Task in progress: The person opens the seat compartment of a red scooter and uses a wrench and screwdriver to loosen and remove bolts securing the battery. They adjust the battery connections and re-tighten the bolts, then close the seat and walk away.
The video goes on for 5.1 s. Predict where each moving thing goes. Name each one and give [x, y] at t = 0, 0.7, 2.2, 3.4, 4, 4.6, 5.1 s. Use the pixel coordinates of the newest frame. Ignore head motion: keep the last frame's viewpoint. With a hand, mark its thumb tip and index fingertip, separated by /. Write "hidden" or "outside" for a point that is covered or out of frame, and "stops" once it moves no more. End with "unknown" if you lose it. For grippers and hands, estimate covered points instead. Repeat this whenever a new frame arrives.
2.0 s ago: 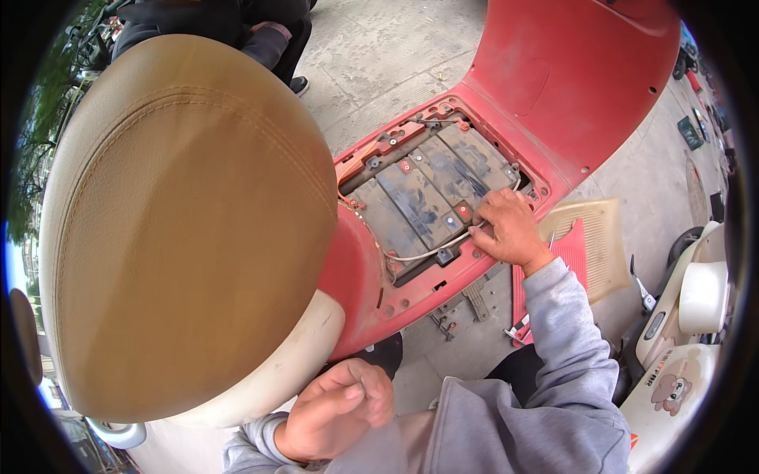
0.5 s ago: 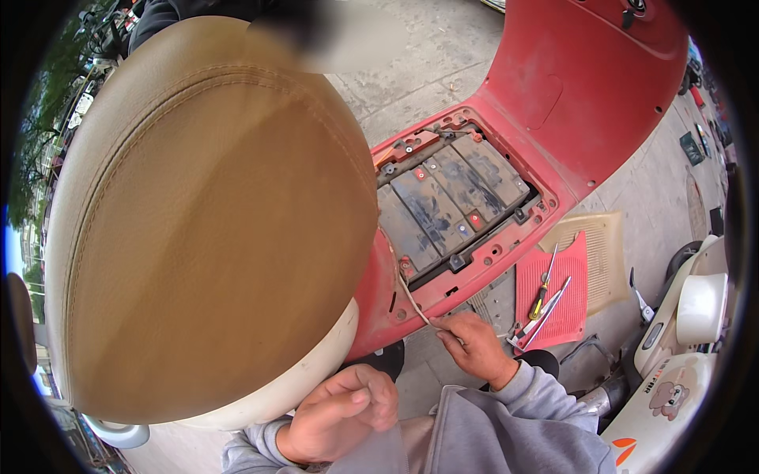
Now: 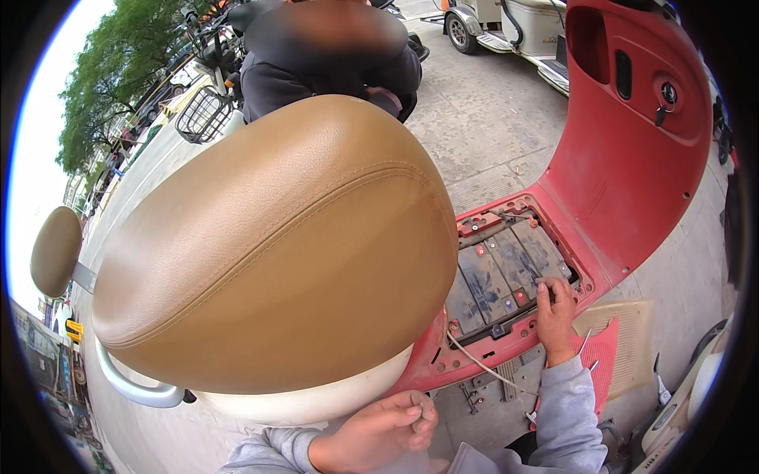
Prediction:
left hand: [416, 414]/[427, 415] [395, 401]/[404, 408] [485, 400]/[490, 404] [435, 472]/outside unknown
right hand: [539, 287]/[539, 284] [614, 339]/[609, 333] [534, 390]/[543, 373] outside unknown

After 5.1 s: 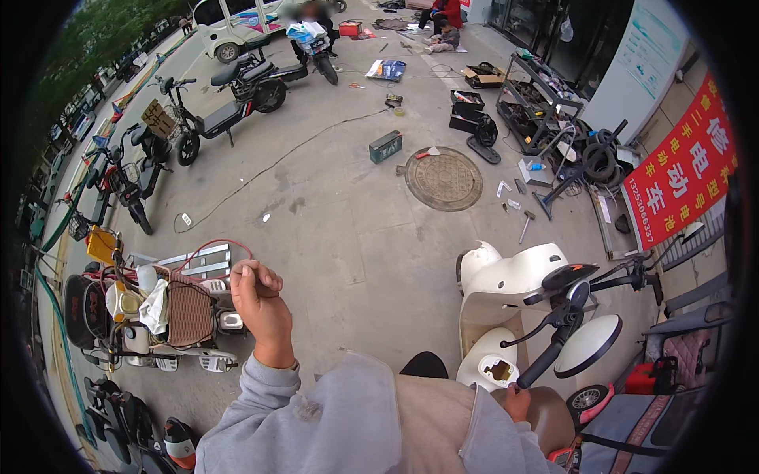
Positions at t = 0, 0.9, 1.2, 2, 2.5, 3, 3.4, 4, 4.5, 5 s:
teal electric screwdriver: hidden hidden hidden hidden hidden [536, 73] [537, 82] [529, 45] [467, 36] [408, 79]
left hand: [244, 267]/[253, 266] [345, 54]/[349, 56] [404, 37]/[407, 39] [453, 28]/[455, 30] [450, 22]/[452, 24] [466, 35]/[466, 37] [478, 30]/[478, 32] [480, 33]/[480, 35] [512, 83]/[509, 82] [530, 141]/[525, 141]
right hand: [510, 386]/[512, 385] [476, 267]/[469, 275] [475, 239]/[470, 248] [533, 143]/[532, 147] [549, 131]/[550, 133] [535, 72]/[534, 72] [536, 82]/[538, 83] [521, 49]/[522, 53] [461, 44]/[458, 45] [410, 85]/[408, 89]

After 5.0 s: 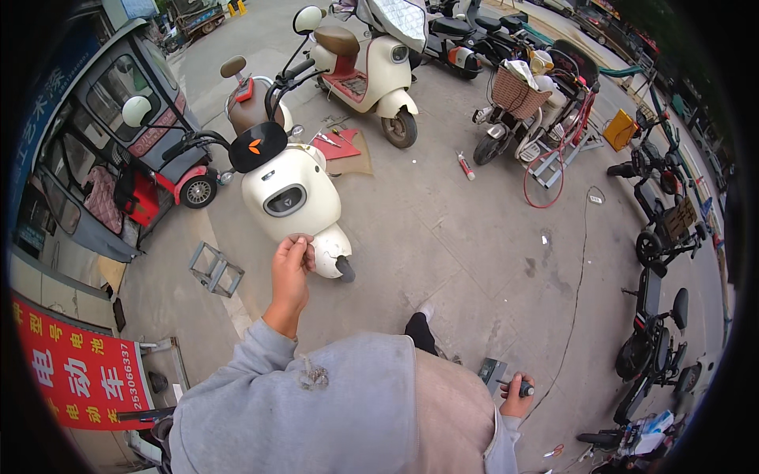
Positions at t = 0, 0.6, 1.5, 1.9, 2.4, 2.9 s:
teal electric screwdriver: [524, 389] [469, 117] [355, 38] [351, 45] [347, 53] [339, 65]
left hand: [302, 240]/[310, 242] [338, 98]/[343, 99] [281, 44]/[282, 47] [276, 22]/[278, 22] [273, 17]/[275, 18] [304, 5]/[306, 7]
right hand: [516, 377]/[515, 378] [460, 119]/[466, 114] [353, 40]/[352, 37] [353, 48]/[353, 45] [347, 51]/[354, 55] [337, 65]/[343, 66]

